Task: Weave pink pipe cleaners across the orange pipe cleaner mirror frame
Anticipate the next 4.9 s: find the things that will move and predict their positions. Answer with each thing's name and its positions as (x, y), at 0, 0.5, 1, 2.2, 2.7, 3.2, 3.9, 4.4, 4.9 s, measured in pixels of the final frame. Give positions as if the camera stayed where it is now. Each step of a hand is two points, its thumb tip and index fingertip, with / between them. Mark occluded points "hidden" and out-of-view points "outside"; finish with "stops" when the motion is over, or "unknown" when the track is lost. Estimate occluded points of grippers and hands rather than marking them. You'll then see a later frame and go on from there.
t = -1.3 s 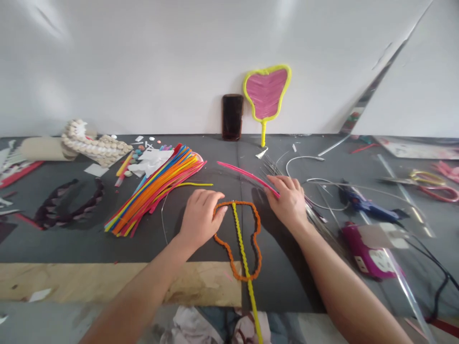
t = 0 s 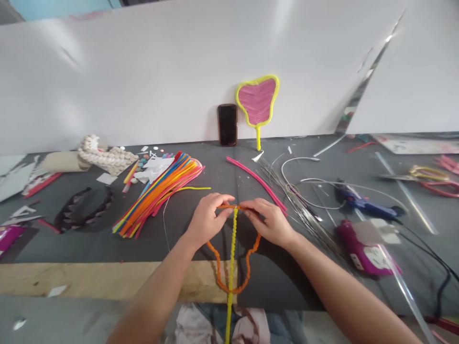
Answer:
orange pipe cleaner frame with yellow stem: (233, 250) (243, 233) (237, 247) (239, 250) (232, 243) stops
pink pipe cleaner: (259, 180) (259, 180) (259, 180) (259, 180) (259, 180) (251, 178) (210, 218) (223, 207) (223, 203)
pink pipe cleaner: (259, 178) (259, 178) (259, 178) (259, 178) (259, 178) (251, 176) (210, 217) (222, 205) (223, 202)
left hand: (231, 208)/(234, 200) (223, 194)/(241, 203) (239, 212)/(241, 213) (226, 196)/(236, 205) (223, 206)/(227, 200) (216, 202)/(218, 199) (202, 205)/(209, 197) (219, 215)/(229, 209) (218, 213)/(227, 207)
right hand: (248, 211)/(239, 206) (260, 197)/(252, 189) (248, 207)/(242, 204) (247, 210)/(243, 194) (257, 199)/(250, 191) (266, 190)/(265, 187) (252, 210)/(243, 212) (245, 207)/(241, 208) (242, 206)/(240, 204)

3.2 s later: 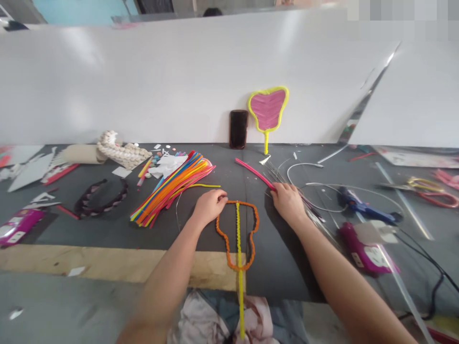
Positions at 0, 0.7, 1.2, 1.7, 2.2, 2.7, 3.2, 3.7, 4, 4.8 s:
orange pipe cleaner frame with yellow stem: (238, 236) (239, 237) (241, 237) (240, 235) (244, 236) (244, 236) (247, 236) (247, 235) (247, 234) (252, 225)
pink pipe cleaner: (261, 177) (229, 207) (237, 200) (236, 197) (243, 198) (244, 197) (243, 196) (234, 194) (234, 193) (244, 189)
pink pipe cleaner: (261, 175) (230, 205) (237, 199) (237, 196) (242, 197) (243, 197) (241, 195) (234, 195) (234, 193) (241, 186)
left hand: (226, 198)/(228, 196) (218, 197)/(225, 190) (229, 210)/(238, 205) (228, 208)/(237, 204) (227, 206)/(237, 203) (227, 204)/(236, 201) (231, 203)/(237, 200) (226, 203)/(234, 201) (226, 204)/(234, 202) (220, 192)/(218, 176)
right hand: (274, 190)/(272, 188) (260, 207)/(252, 209) (254, 204)/(249, 205) (250, 204)/(248, 201) (250, 203)/(248, 201) (251, 202)/(247, 200) (256, 201)/(250, 199) (254, 201)/(249, 200) (255, 200)/(250, 199) (265, 193)/(259, 191)

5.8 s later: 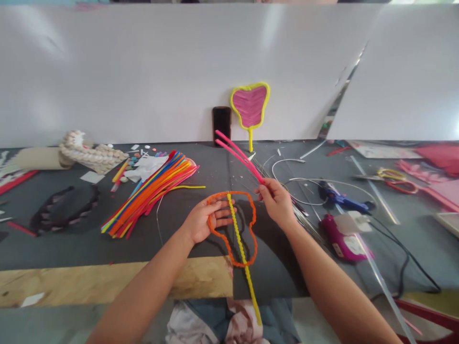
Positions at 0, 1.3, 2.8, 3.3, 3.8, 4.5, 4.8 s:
orange pipe cleaner frame with yellow stem: (236, 228) (228, 227) (234, 233) (230, 228) (229, 228) (235, 235) (238, 241)
pink pipe cleaner: (242, 161) (223, 195) (238, 204) (287, 173) (261, 198) (254, 195) (247, 201)
pink pipe cleaner: (242, 155) (245, 181) stops
left hand: (224, 203)/(227, 196) (213, 197)/(211, 192) (218, 201)/(218, 196) (212, 199)/(213, 193) (211, 198)/(212, 193) (220, 201)/(220, 195) (226, 205)/(229, 201)
right hand: (260, 186)/(256, 184) (264, 189)/(262, 181) (234, 204)/(237, 211) (288, 172)/(287, 176) (259, 199)/(255, 201) (250, 194)/(245, 196) (240, 201)/(236, 203)

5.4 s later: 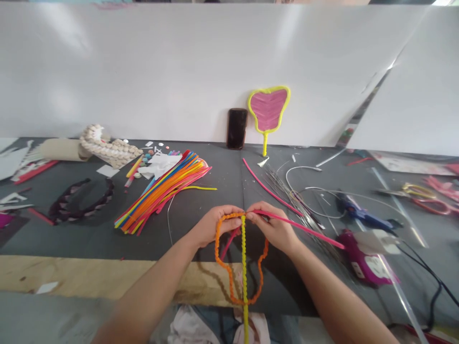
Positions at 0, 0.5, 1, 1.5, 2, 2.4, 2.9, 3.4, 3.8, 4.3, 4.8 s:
pink pipe cleaner: (260, 212) (255, 211) (257, 209) (251, 212) (253, 210) (251, 212) (250, 214) (248, 210) (247, 209) (250, 208) (251, 207)
left hand: (244, 221)/(248, 216) (239, 219)/(243, 219) (246, 216)/(244, 207) (245, 214)/(243, 212) (245, 214)/(243, 216) (244, 215)/(242, 216) (244, 215)/(243, 208) (246, 216)/(246, 215) (250, 221)/(250, 221) (245, 211)/(241, 215) (234, 203)/(242, 203)

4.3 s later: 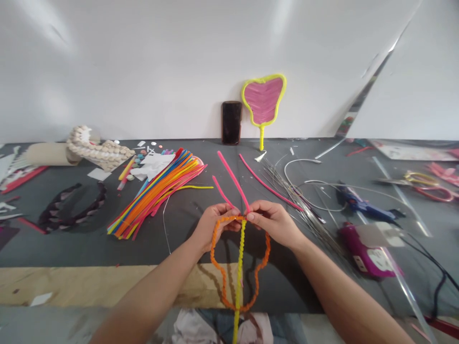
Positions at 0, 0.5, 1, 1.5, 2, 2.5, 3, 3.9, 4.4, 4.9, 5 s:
pink pipe cleaner: (247, 207) (248, 206) (243, 212) (240, 212) (240, 214) (236, 225) (241, 220) (241, 217) (243, 212) stops
left hand: (242, 211)/(238, 214) (229, 203)/(239, 202) (243, 218)/(244, 206) (242, 215)/(240, 213) (240, 216)/(238, 212) (238, 208)/(236, 211) (235, 204)/(232, 208) (238, 208)/(236, 205) (239, 212)/(236, 208) (241, 215)/(240, 211) (242, 215)/(240, 209)
right hand: (246, 215)/(246, 216) (248, 212)/(247, 214) (244, 218)/(243, 204) (242, 219)/(240, 215) (245, 218)/(241, 210) (243, 224)/(237, 225) (249, 226)/(244, 228) (247, 218)/(241, 220) (247, 216)/(244, 217) stops

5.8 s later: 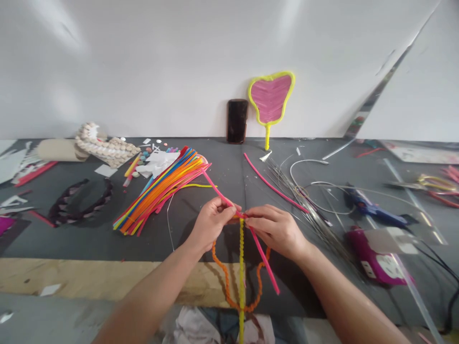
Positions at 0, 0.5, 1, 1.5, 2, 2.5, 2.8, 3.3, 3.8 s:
pink pipe cleaner: (242, 215) (245, 213) (248, 216) (247, 222) (245, 218) (241, 214) (243, 213) (247, 217) (251, 220)
left hand: (239, 207)/(237, 208) (240, 215)/(238, 213) (249, 218)/(246, 218) (245, 225)/(245, 227) (245, 218)/(241, 217) (236, 214)/(232, 213) (236, 212)/(231, 212) (251, 219)/(243, 218) (251, 226)/(249, 216)
right hand: (252, 223)/(245, 226) (257, 217)/(249, 218) (254, 210)/(250, 210) (250, 215)/(245, 215) (254, 219)/(244, 220) (255, 221)/(247, 221) (257, 218)/(247, 219) (254, 218)/(249, 218) (256, 214)/(253, 217)

